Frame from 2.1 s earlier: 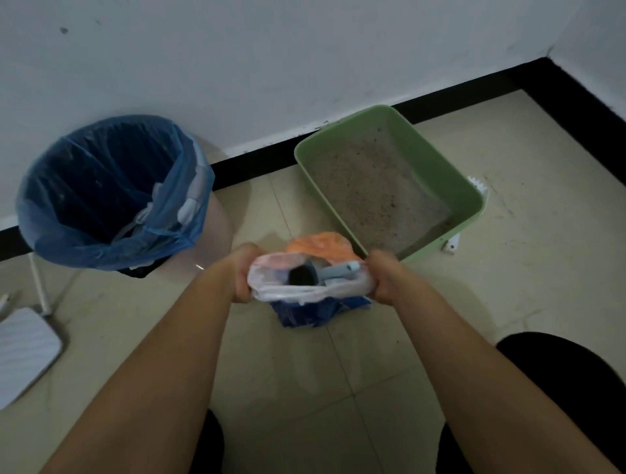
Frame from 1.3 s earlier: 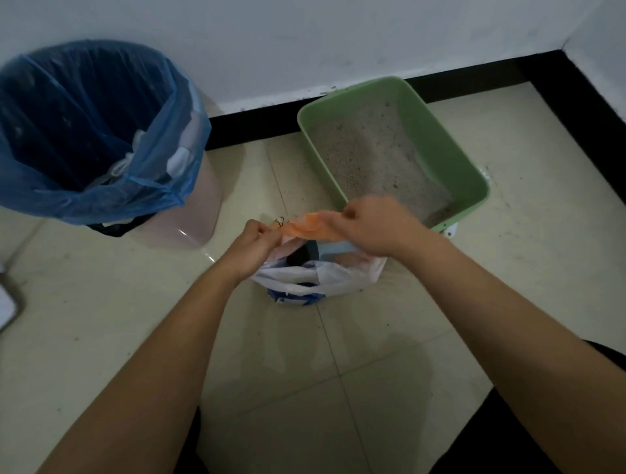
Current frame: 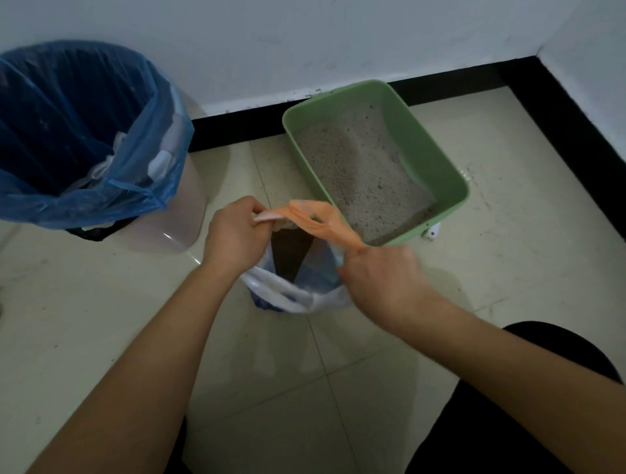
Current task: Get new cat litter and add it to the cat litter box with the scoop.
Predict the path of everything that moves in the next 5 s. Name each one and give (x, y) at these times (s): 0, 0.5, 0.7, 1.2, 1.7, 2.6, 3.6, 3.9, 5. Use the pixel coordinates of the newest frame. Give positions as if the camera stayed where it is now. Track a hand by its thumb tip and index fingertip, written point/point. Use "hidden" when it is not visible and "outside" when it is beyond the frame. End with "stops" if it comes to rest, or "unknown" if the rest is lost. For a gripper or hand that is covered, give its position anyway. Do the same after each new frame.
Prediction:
blue and white cat litter bag: (296, 260) (302, 258) (299, 259) (307, 268) (295, 267) (290, 247) (302, 238) stops
light blue plastic scoop: (318, 272) (332, 259) (327, 259) (316, 260) (305, 266) (324, 236) (381, 169) (423, 191) (373, 201)
left hand: (273, 210)/(267, 216) (280, 209)/(272, 216) (272, 207)/(266, 216) (291, 228)/(290, 228) (314, 243)/(303, 224) (277, 169)/(269, 176) (275, 173)/(286, 185) (284, 176)/(295, 189) (269, 171)/(268, 179)
right hand: (351, 263)/(349, 265) (343, 253)/(347, 259) (339, 257)/(341, 259) (331, 258)/(349, 271) (311, 258)/(314, 264) (362, 244)/(367, 265) (420, 193)/(405, 220) (430, 206)/(433, 227) (395, 231)/(391, 240)

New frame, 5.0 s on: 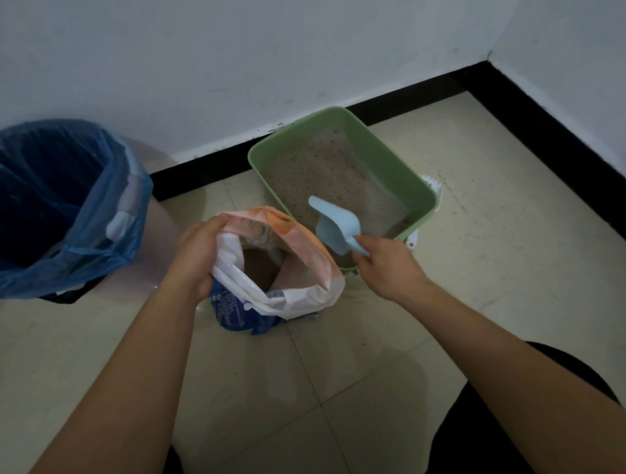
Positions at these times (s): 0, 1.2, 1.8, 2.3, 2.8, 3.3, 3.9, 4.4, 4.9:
blue and white cat litter bag: (271, 274) (245, 289) (250, 284) (232, 281) (229, 279) (236, 292) (241, 296) (244, 294) (247, 297)
light blue plastic scoop: (336, 226) (266, 278) (268, 267) (240, 273) (252, 268) (265, 286) (254, 281) (276, 277) (292, 249)
left hand: (227, 214)/(230, 220) (226, 244)/(222, 250) (240, 238)/(236, 239) (193, 248)/(185, 231) (183, 254)/(180, 237) (228, 269)/(222, 256) (220, 261)/(214, 261) (212, 239)/(203, 238) (207, 245)/(199, 245)
right hand: (361, 253)/(358, 261) (280, 279)/(285, 284) (281, 264)/(285, 270) (255, 271)/(262, 274) (269, 267)/(273, 270) (275, 281)/(284, 285) (261, 281)/(259, 287) (315, 278)/(330, 309) (346, 256)/(366, 292)

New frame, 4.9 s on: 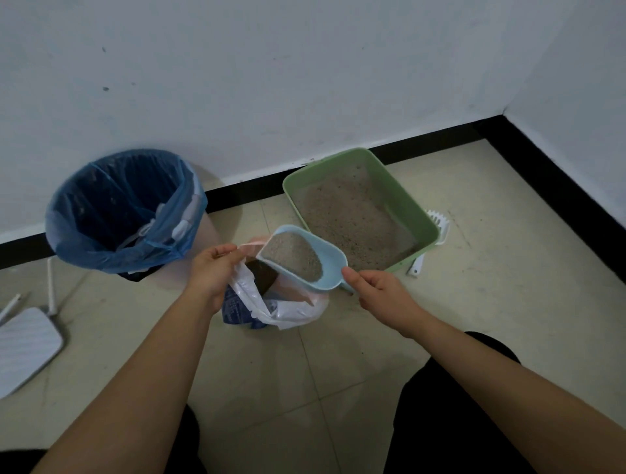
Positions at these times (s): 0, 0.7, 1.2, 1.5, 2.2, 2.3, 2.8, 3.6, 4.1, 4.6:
blue and white cat litter bag: (269, 293) (279, 289) (272, 282) (258, 281) (247, 286) (246, 283) (246, 293) (253, 294) (254, 292) (246, 287)
light blue plastic scoop: (306, 259) (392, 224) (369, 217) (305, 284) (258, 277) (262, 270) (266, 288) (269, 303) (269, 286) (275, 275)
left hand: (245, 250)/(238, 250) (251, 258)/(245, 257) (240, 262)/(230, 251) (231, 260)/(217, 250) (206, 263)/(197, 255) (208, 259)/(198, 250) (212, 273)/(214, 264) (245, 293)/(249, 283) (228, 265)/(227, 258) (206, 251)/(203, 248)
right hand: (345, 268)/(359, 299) (410, 261)/(405, 237) (387, 241)/(383, 227) (335, 296)/(326, 285) (267, 282)/(272, 281) (266, 274)/(270, 269) (277, 286)/(280, 291) (268, 289)/(276, 291) (282, 279)/(278, 290) (306, 276)/(319, 301)

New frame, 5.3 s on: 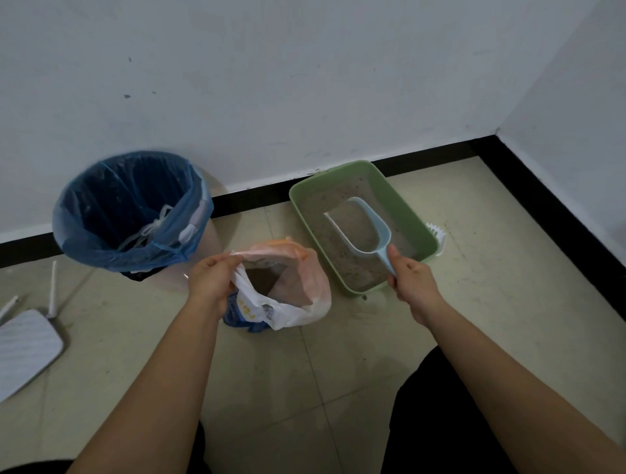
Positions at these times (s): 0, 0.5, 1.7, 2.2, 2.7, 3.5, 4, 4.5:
blue and white cat litter bag: (276, 287) (276, 290) (266, 291) (272, 294) (240, 272) hidden hidden hidden
light blue plastic scoop: (362, 229) (374, 239) (270, 289) (254, 285) stops
left hand: (241, 259)/(237, 257) (240, 266)/(235, 262) (234, 263)/(235, 262) (217, 255)/(225, 263) (33, 187)/(54, 203) unknown
right hand: (388, 245)/(389, 273) (394, 277)/(386, 250) (280, 287)/(285, 285) (304, 285)/(308, 301) (262, 161)/(261, 187) unknown

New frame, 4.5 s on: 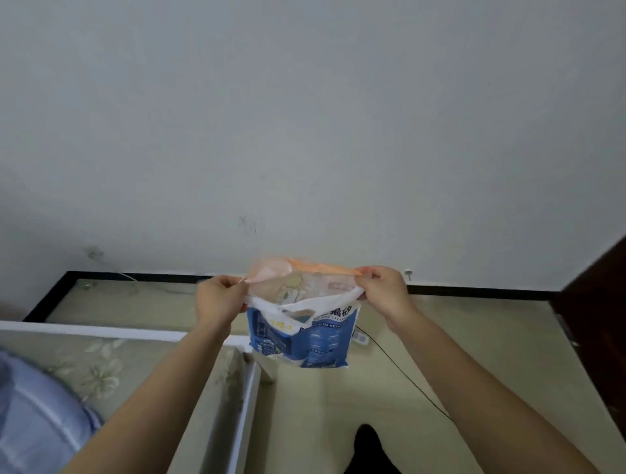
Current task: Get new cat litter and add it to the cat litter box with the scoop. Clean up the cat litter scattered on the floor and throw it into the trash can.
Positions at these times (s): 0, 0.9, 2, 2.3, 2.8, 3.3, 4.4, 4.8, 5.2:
blue and white cat litter bag: (301, 316) (295, 286) (304, 306) (304, 306) (304, 306) hidden hidden hidden hidden
left hand: (244, 285)/(246, 290) (257, 251)/(258, 252) (278, 266)/(277, 266) (310, 207)/(310, 201) (518, 243)/(526, 224) unknown
right hand: (359, 279)/(353, 271) (311, 243)/(308, 244) (317, 265)/(321, 264) (350, 230)/(360, 226) (569, 333)/(611, 333) unknown

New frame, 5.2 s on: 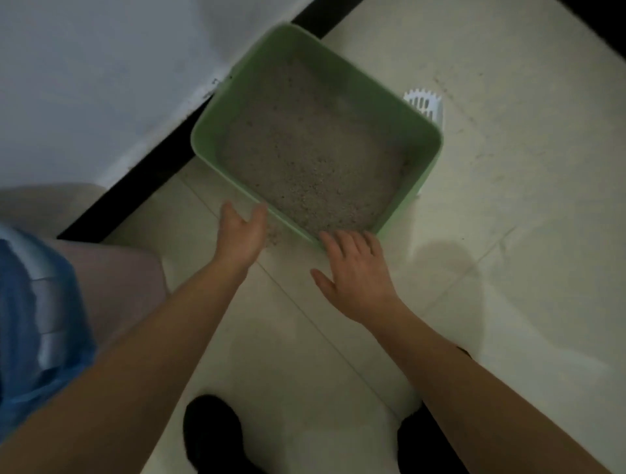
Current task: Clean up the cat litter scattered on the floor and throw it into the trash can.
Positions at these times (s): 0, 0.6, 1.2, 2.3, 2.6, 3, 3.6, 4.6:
green litter box: (315, 140) (343, 122) (351, 124) stops
loose cat litter granules: (271, 239) (271, 239) (271, 239) (271, 239) (271, 239) (246, 194) (247, 220) (268, 250)
left hand: (262, 199)/(225, 200) (255, 144)/(250, 126) (182, 234)/(170, 225) (172, 221)/(158, 206) (173, 223)/(160, 205) (175, 223)/(163, 202) (188, 206)/(177, 179) (243, 247)/(246, 228)
right hand: (316, 270)/(327, 238) (323, 230)/(317, 213) (236, 216)/(237, 186) (209, 178)/(206, 164) (227, 189)/(224, 180) (222, 240)/(213, 220) (247, 259)/(234, 233) (273, 226)/(278, 195)

